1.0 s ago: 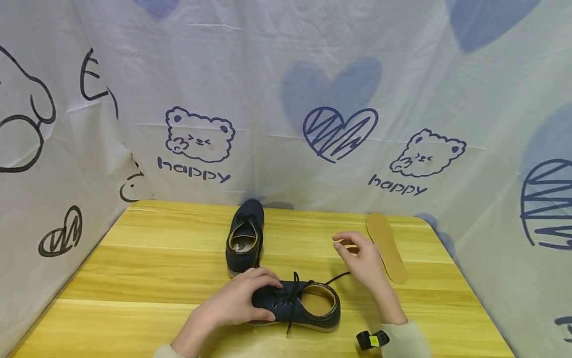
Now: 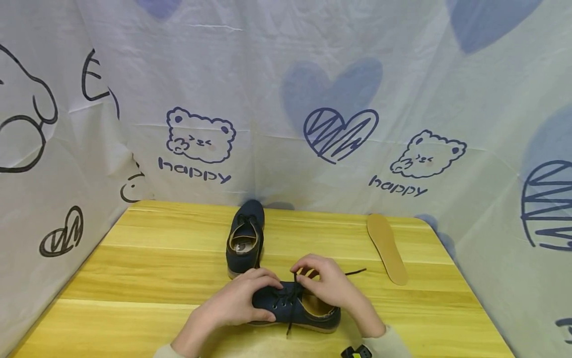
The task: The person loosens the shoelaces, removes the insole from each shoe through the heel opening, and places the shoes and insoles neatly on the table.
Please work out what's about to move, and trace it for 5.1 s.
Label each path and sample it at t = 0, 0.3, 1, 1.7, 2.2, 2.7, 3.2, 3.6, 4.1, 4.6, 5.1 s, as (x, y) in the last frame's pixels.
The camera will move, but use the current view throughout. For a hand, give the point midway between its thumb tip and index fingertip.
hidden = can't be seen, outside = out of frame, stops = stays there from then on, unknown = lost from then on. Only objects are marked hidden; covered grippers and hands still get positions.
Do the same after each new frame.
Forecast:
right hand: (291, 269) (291, 269) (302, 272) (326, 306) (326, 322) (326, 307) (311, 278) (293, 284) (289, 287) (288, 285) (290, 278)

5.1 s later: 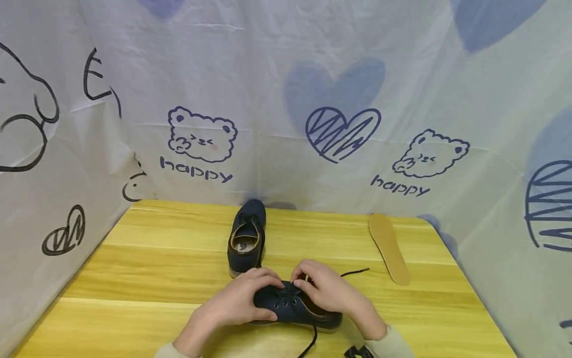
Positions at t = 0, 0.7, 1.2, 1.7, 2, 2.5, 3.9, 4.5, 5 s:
right hand: (292, 277) (287, 278) (289, 287) (291, 279) (293, 273) (294, 271) (292, 280) (300, 265) (306, 263)

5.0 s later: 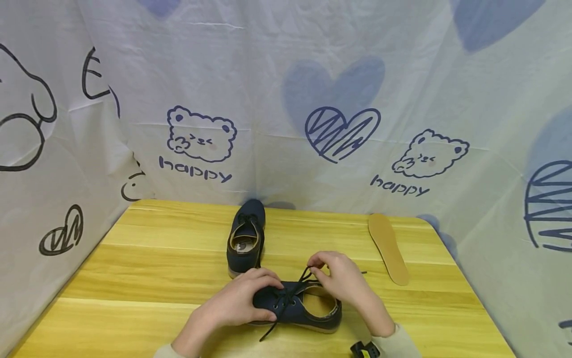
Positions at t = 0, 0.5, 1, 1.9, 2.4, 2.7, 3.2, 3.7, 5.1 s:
right hand: (306, 263) (296, 269) (289, 286) (296, 274) (307, 264) (310, 267) (300, 269) (290, 288) (310, 259)

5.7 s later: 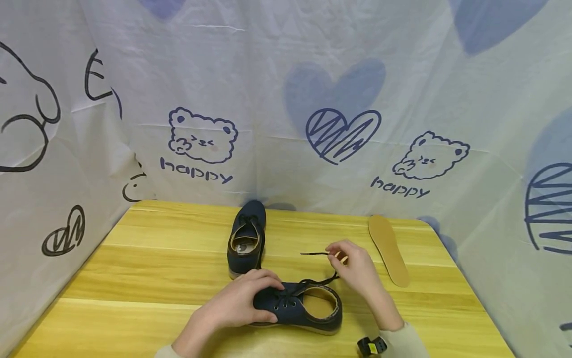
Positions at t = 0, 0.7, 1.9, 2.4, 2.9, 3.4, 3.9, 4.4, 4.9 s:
navy lace-up shoe: (296, 306) (296, 306) (299, 308) (306, 310) (312, 298) (304, 280) (290, 273) stops
left hand: (280, 297) (280, 297) (284, 298) (298, 294) (300, 277) (289, 263) (280, 258) stops
right hand: (324, 250) (326, 262) (316, 283) (331, 291) (333, 289) (319, 279) (299, 274) (296, 267) (300, 268)

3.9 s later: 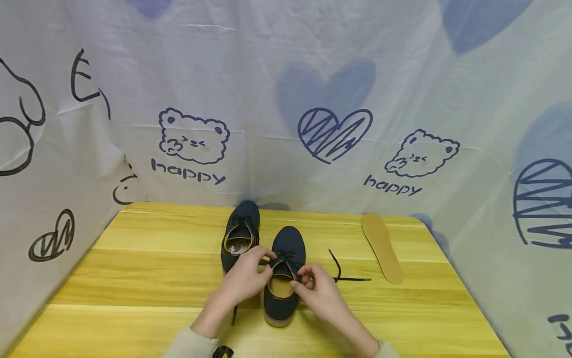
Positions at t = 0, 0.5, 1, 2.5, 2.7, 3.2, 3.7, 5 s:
navy lace-up shoe: (284, 273) (285, 274) (285, 272) (294, 271) (293, 272) (293, 271) (294, 272) (303, 284)
left hand: (273, 259) (276, 260) (275, 260) (268, 259) (274, 261) (280, 248) (285, 228) (290, 243)
right hand: (293, 274) (290, 267) (294, 267) (314, 259) (310, 261) (304, 269) (292, 291) (313, 304)

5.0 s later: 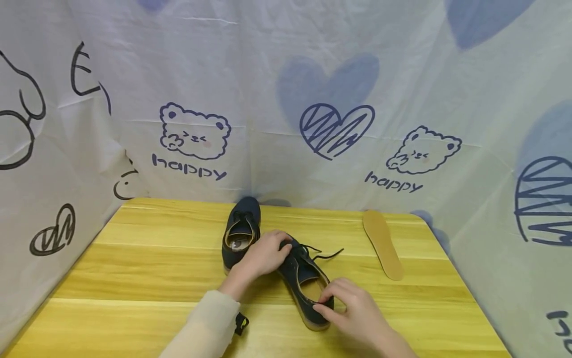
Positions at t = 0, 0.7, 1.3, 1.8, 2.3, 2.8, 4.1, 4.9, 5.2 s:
navy lace-up shoe: (304, 279) (309, 290) (303, 295) (293, 296) stops
left hand: (291, 239) (287, 263) (278, 283) (269, 288) stops
right hand: (313, 300) (344, 300) (344, 287) (336, 287) (330, 277) (317, 278) (313, 289) stops

